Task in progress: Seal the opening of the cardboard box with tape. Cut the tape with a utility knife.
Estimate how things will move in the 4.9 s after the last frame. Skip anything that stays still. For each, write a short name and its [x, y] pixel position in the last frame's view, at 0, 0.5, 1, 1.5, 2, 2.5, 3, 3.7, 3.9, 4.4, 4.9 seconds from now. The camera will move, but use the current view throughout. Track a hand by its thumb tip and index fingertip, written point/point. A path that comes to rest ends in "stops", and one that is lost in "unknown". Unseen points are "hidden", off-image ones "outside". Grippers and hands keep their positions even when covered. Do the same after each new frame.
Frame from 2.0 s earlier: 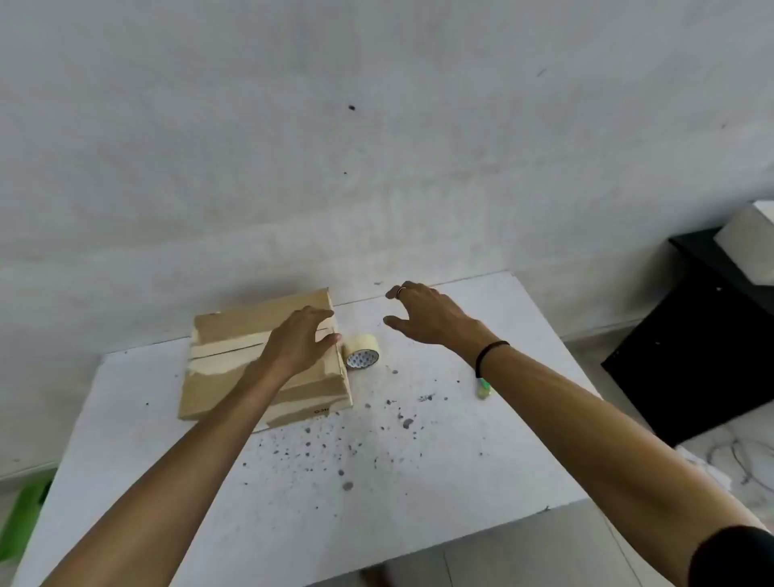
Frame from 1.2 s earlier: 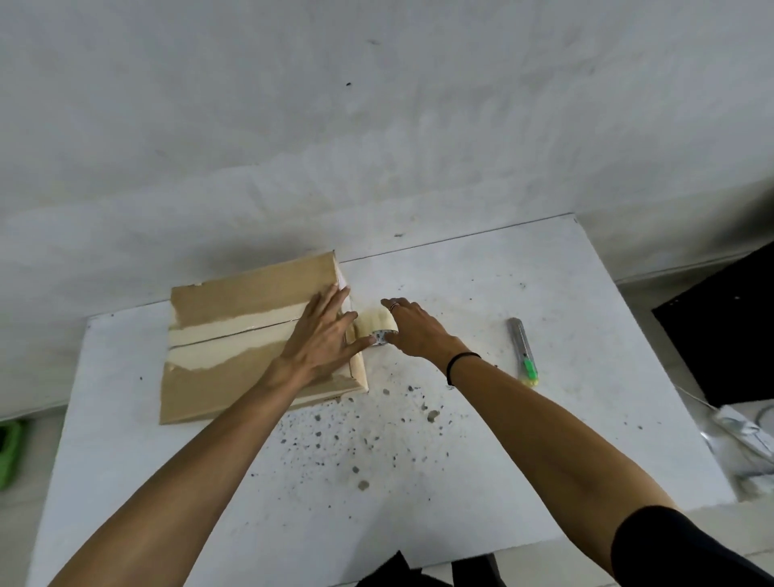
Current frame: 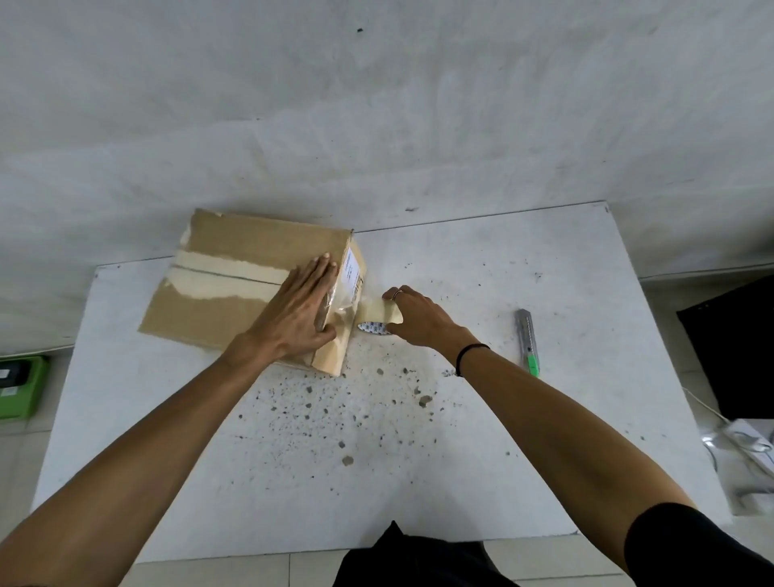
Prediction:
brown cardboard box: [256, 290] [249, 300] [250, 307] stops
roll of clear packing tape: [379, 316] [351, 361] [351, 358] [358, 366] [357, 359] [360, 365] [360, 363] [366, 368] stops
grey and green utility knife: [527, 343] [527, 343] [527, 343] [527, 343] [524, 332] [410, 322] [389, 326] [378, 329] [373, 327] [370, 328] [366, 327]
left hand: [339, 328]/[330, 262] [312, 355]/[316, 293] [350, 361]/[339, 362] [350, 364]/[352, 361] [351, 361]/[350, 359] [350, 364]/[349, 357] [354, 363]/[340, 354] [354, 359]/[335, 352] [351, 359]/[341, 351] [339, 353]/[346, 353] [336, 352]/[340, 350]
right hand: [389, 327]/[389, 294] [349, 381]/[365, 348] [366, 373]/[368, 371] [406, 350]/[407, 348] [525, 368]/[539, 346] [420, 345]/[411, 327] [402, 345]/[406, 340] [387, 341]/[385, 324] [391, 337]/[385, 321] [383, 332]/[378, 319] [382, 330]/[379, 317]

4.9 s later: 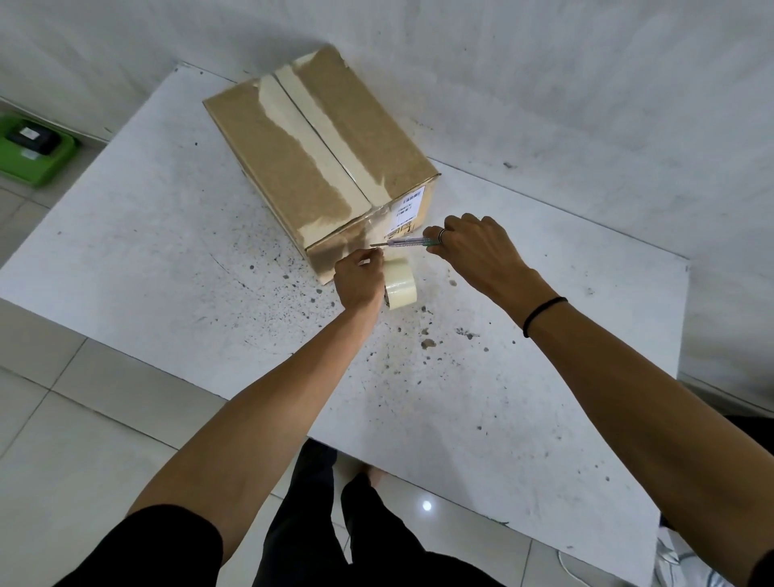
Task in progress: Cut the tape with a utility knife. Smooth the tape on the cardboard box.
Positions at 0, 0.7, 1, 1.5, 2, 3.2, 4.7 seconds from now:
roll of clear packing tape: [398, 283] [394, 280] [396, 280] [404, 300] [402, 294] [335, 313] [294, 308]
grey and green utility knife: [420, 242] [416, 240] [413, 241] [462, 252] [449, 281] [461, 294] [461, 294]
left hand: [378, 250]/[381, 253] [376, 247]/[378, 248] [377, 248]/[380, 249] [383, 271]/[389, 274] [385, 265]/[387, 266] [322, 280]/[328, 285] [283, 273]/[287, 277]
right hand: [438, 249]/[441, 236] [432, 246]/[437, 237] [430, 242]/[436, 238] [477, 262]/[484, 257] [460, 299]/[472, 277] [356, 267]/[373, 234] [361, 234]/[384, 222]

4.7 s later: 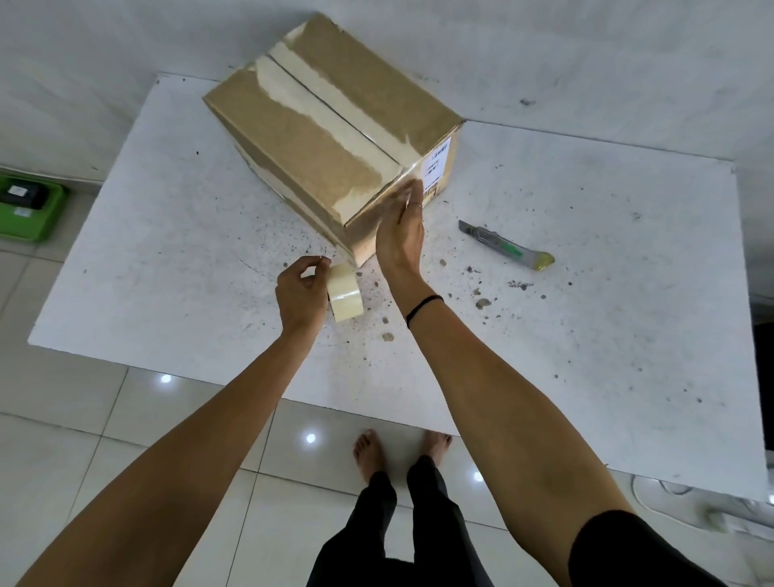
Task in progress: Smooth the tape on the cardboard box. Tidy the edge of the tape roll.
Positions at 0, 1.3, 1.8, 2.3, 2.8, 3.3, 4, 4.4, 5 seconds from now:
roll of clear packing tape: [343, 293] [340, 297] [340, 295] [340, 295] [344, 297] [346, 300] [350, 297] [368, 289] [411, 201]
left hand: [325, 259]/[330, 263] [319, 266]/[325, 269] [322, 265]/[326, 268] [326, 264]/[328, 267] [333, 264]/[335, 265] [339, 267]/[339, 270] [343, 265]/[345, 266] [365, 254]/[369, 256] [420, 138]/[426, 137]
right hand: [400, 199]/[418, 184] [370, 170]/[387, 190] [367, 173]/[408, 181] [357, 184]/[390, 201] [351, 185]/[359, 212] [356, 182]/[384, 192] [363, 176]/[374, 196] [398, 212]/[397, 211] [437, 144]/[439, 154]

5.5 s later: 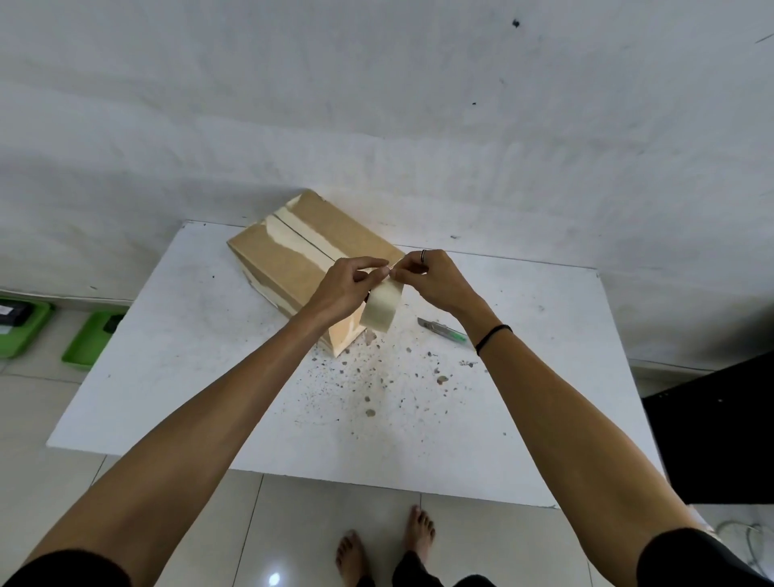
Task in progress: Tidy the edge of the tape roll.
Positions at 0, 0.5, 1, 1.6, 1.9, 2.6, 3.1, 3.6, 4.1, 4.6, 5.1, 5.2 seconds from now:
roll of clear packing tape: [381, 305] [390, 296] [397, 303] [401, 292] [402, 286] [400, 283] [401, 284] [407, 280] [402, 283] [399, 282] [395, 282] [392, 284]
left hand: [389, 268]/[391, 263] [403, 276]/[386, 251] [410, 276]/[396, 288] [407, 263]/[399, 287] [409, 260]/[413, 289] [406, 261]/[401, 248] [403, 266]/[406, 258] [406, 268]/[417, 240] [401, 262]/[410, 248] [397, 259]/[404, 255] [390, 256]/[398, 254] [386, 257]/[393, 255]
right hand: [395, 273]/[396, 280] [401, 267]/[402, 274] [414, 272]/[416, 280] [421, 254]/[423, 265] [423, 249]/[425, 259] [426, 242]/[428, 254] [418, 248]/[422, 261] [418, 254]/[420, 269] [415, 257]/[418, 271] [412, 253]/[411, 266] [404, 239]/[419, 249] [416, 229]/[427, 239]

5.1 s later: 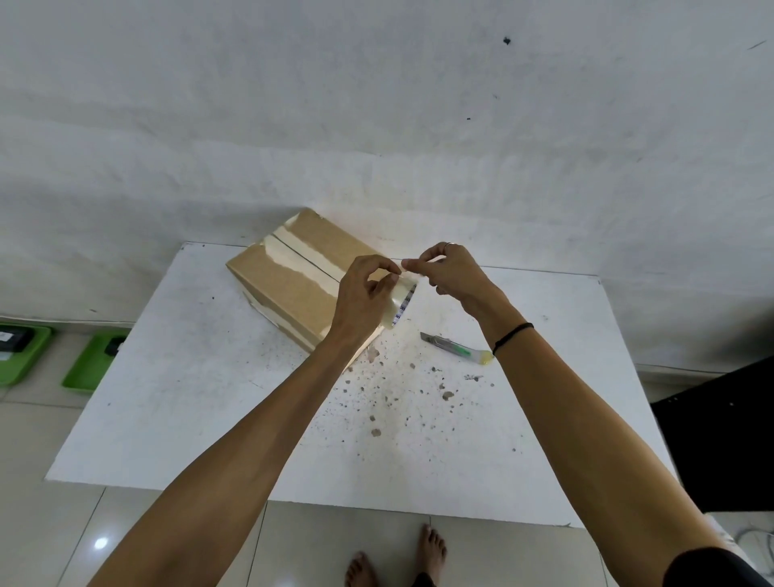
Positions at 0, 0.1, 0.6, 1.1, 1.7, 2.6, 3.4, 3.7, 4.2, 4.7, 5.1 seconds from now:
roll of clear packing tape: [397, 301] [394, 303] [389, 301] [394, 301] [387, 313] [384, 308] [388, 305] [388, 304] [405, 300] [473, 271] [482, 269]
left hand: [390, 275]/[398, 273] [386, 276]/[393, 274] [387, 273]/[392, 265] [397, 274]/[391, 263] [402, 284]/[389, 280] [399, 285]/[389, 292] [405, 282]/[398, 287] [405, 280]/[397, 287] [415, 275]/[412, 281] [446, 247]/[466, 257] [457, 246]/[465, 249]
right hand: [404, 258]/[420, 267] [416, 247]/[428, 257] [402, 271]/[399, 274] [410, 264]/[409, 271] [407, 273]/[409, 282] [404, 275]/[403, 280] [410, 264]/[415, 277] [416, 268]/[417, 269] [438, 262]/[434, 266] [503, 269]/[491, 261] [509, 266]/[507, 261]

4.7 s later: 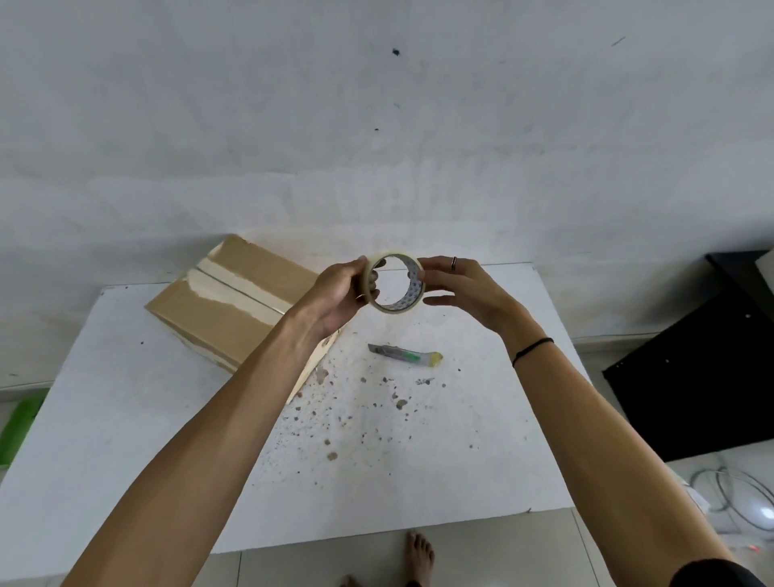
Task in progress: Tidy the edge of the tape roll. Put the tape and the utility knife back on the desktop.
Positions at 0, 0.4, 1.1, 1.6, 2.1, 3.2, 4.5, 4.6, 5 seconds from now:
brown cardboard box: [242, 310] [242, 310] [242, 310] [242, 310] [242, 310] [252, 309] [267, 298] stops
roll of clear packing tape: [394, 282] [407, 277] [419, 309] stops
grey and green utility knife: [405, 355] [405, 355] [405, 355] [405, 355] [405, 355] [397, 352] [393, 313] [389, 305] [372, 315]
left hand: [365, 261]/[386, 269] [381, 257]/[390, 258] [406, 304]/[405, 301] [410, 301]/[396, 297] [374, 309]/[365, 299] [285, 383]/[285, 333] [346, 311]/[325, 287] [344, 302]/[322, 284] [344, 293]/[341, 297]
right hand: [421, 276]/[411, 269] [431, 271]/[432, 265] [434, 305]/[433, 309] [431, 305]/[435, 306] [431, 304]/[433, 313] [404, 355]/[401, 348] [400, 315]/[392, 320] [390, 302]/[384, 314] [365, 317]/[358, 316]

